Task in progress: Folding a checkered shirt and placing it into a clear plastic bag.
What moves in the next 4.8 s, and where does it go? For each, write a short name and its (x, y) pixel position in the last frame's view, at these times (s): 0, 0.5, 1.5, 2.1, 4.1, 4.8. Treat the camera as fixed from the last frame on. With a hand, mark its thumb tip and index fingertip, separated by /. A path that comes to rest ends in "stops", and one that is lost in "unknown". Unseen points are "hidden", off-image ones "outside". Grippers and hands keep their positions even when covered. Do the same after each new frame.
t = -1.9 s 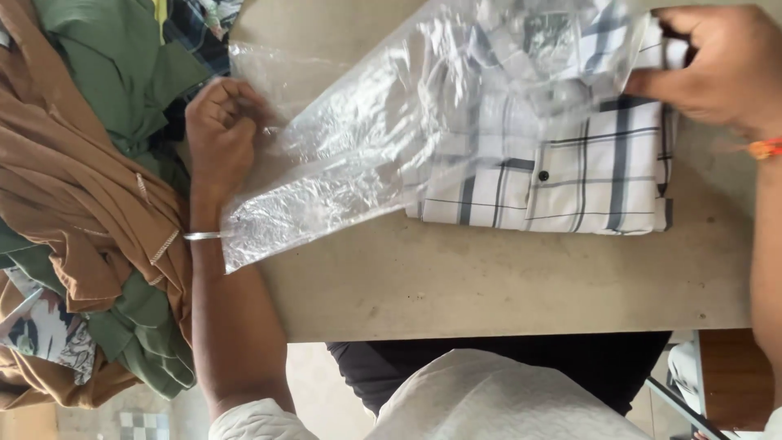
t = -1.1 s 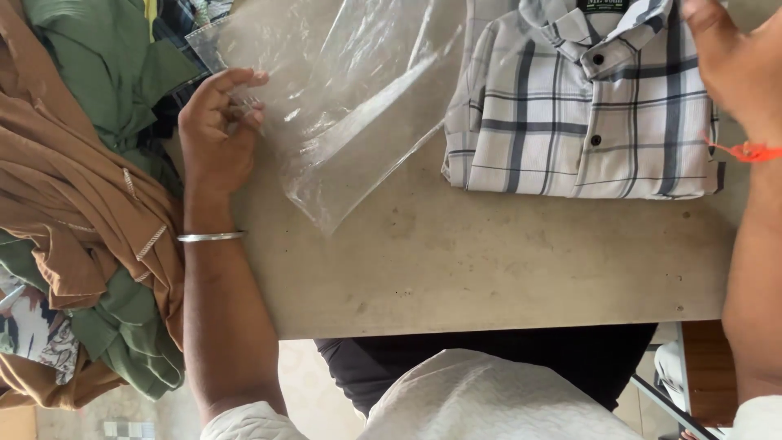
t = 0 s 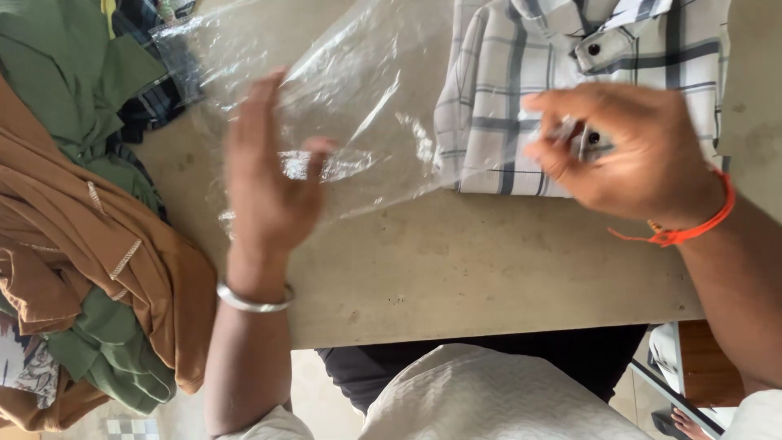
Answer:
white checkered shirt: (580, 79) (585, 71) (567, 91) (570, 89) hidden (583, 169)
clear plastic bag: (348, 92) (296, 76) (313, 96) (307, 93) (333, 108) (350, 100)
left hand: (334, 136)/(283, 73) (318, 146)/(362, 126) (349, 163)/(341, 78) (354, 153)/(336, 73) (387, 200)/(424, 169) (386, 217)/(432, 198)
right hand: (527, 151)/(529, 107) (533, 166)/(516, 108) (501, 173)/(501, 168) (523, 161)/(512, 152) unknown

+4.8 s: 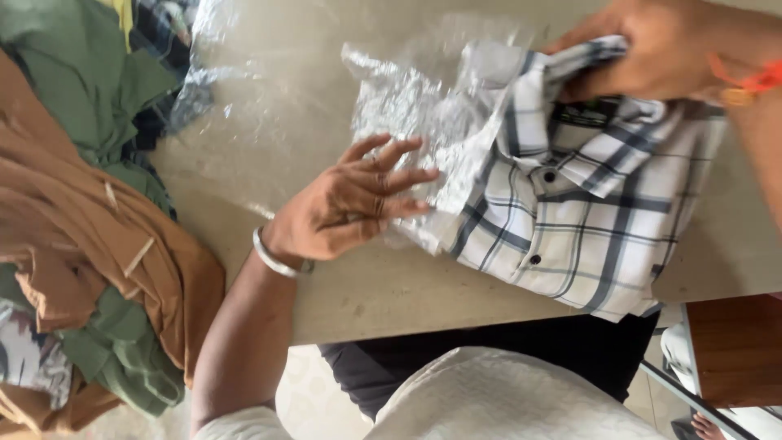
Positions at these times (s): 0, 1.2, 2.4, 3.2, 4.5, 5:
white checkered shirt: (580, 177) (557, 177) (545, 173) (561, 221) (543, 194) (543, 211)
clear plastic bag: (342, 116) (338, 109) (396, 65) (367, 111) (315, 120) (322, 119)
left hand: (381, 232)/(427, 211) (400, 244)/(419, 229) (362, 166)/(380, 127) (384, 249)/(375, 217) (406, 268)/(405, 225) (402, 272)/(407, 226)
right hand: (569, 104)/(553, 63) (574, 83)/(552, 67) (562, 54)/(563, 28) (570, 151)/(595, 82) (446, 263)/(448, 234) (452, 197)/(424, 147)

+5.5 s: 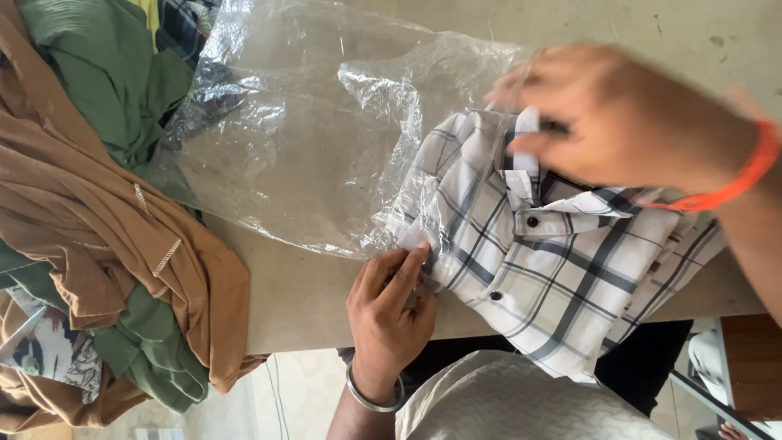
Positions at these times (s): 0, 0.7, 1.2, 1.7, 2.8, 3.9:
white checkered shirt: (556, 232) (557, 232) (529, 215) (527, 223) (587, 246) (601, 218)
clear plastic bag: (332, 128) (326, 129) (306, 137) (329, 130) (360, 160) (400, 158)
left hand: (415, 290)/(423, 245) (411, 296)/(421, 250) (414, 297)/(431, 256) (416, 296)/(434, 262) (476, 317)/(488, 287) (484, 321)/(498, 300)
right hand: (513, 153)/(505, 93) (572, 173)/(568, 135) (523, 125)/(523, 76) (521, 124)/(511, 94) (594, 152)/(564, 70) (556, 342)/(563, 292)

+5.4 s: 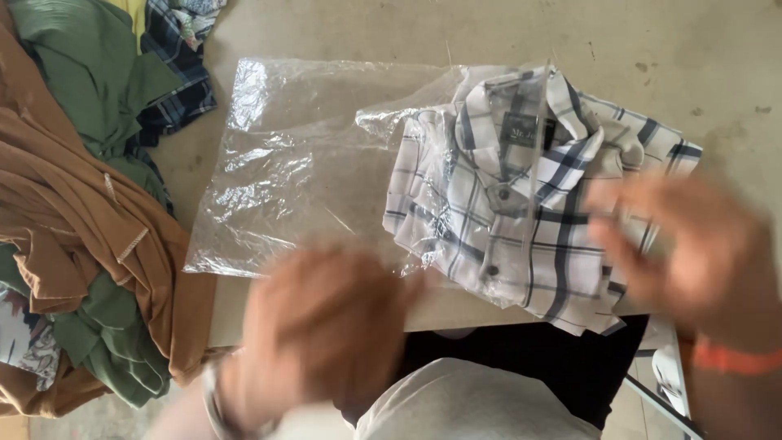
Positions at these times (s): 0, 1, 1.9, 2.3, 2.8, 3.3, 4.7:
white checkered shirt: (532, 202) (474, 206) (476, 216) (475, 207) (433, 166) (448, 202) (549, 201)
clear plastic bag: (367, 171) (342, 92) (350, 149) (348, 150) (301, 149) (328, 161) (528, 126)
left hand: (422, 274)/(402, 292) (521, 77)/(520, 76) (451, 308)/(437, 255) (437, 296)/(432, 248) (457, 298)/(466, 257) (440, 306)/(449, 277) (431, 286)/(431, 240)
right hand: (579, 235)/(590, 192) (505, 130)/(521, 97) (533, 177)/(532, 118) (525, 244)/(526, 198) (440, 282)/(413, 231) (417, 232)/(389, 165) (490, 242)/(500, 168)

